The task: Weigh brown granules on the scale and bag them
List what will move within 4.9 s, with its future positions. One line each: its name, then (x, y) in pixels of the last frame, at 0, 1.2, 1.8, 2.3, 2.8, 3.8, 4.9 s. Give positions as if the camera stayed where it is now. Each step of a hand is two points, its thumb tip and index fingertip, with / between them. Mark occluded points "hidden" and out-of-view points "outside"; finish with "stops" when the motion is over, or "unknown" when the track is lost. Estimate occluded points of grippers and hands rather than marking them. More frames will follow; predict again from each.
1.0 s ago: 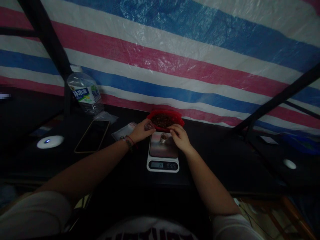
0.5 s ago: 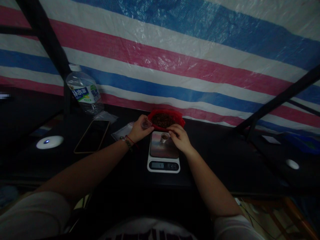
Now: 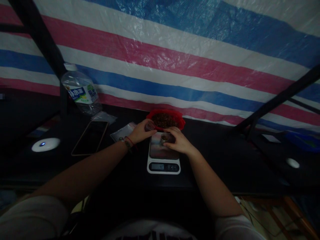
small clear plastic cup: (163, 140) (155, 120) (156, 123) (162, 136) stops
small clear zip bag of brown granules: (149, 126) (148, 126) (147, 126) (142, 127) (169, 123) (172, 116) (170, 116)
left hand: (157, 131)/(154, 124) (155, 131)/(153, 123) (154, 130)/(152, 125) (143, 117)/(148, 118) (173, 103)/(182, 121) (171, 109)/(168, 111) (170, 109)/(168, 111)
right hand: (164, 145)/(162, 131) (154, 126)/(153, 115) (158, 128)/(152, 119) (164, 141)/(157, 132) (177, 117)/(174, 117) (176, 109)/(175, 112) (175, 110)/(174, 111)

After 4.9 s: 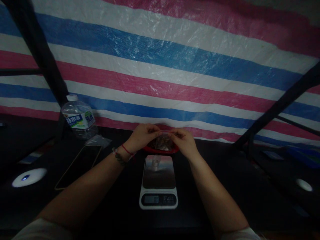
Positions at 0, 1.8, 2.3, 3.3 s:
small clear plastic cup: (155, 163) (157, 162) (151, 146) (152, 160)
small clear zip bag of brown granules: (163, 141) (171, 150) (163, 171) (163, 171)
left hand: (163, 133)/(161, 135) (162, 164)/(163, 157) (152, 148)/(151, 151) (154, 163)/(154, 164)
right hand: (168, 134)/(167, 135) (173, 146)/(173, 147) (169, 150)/(170, 152) (168, 156)/(165, 158)

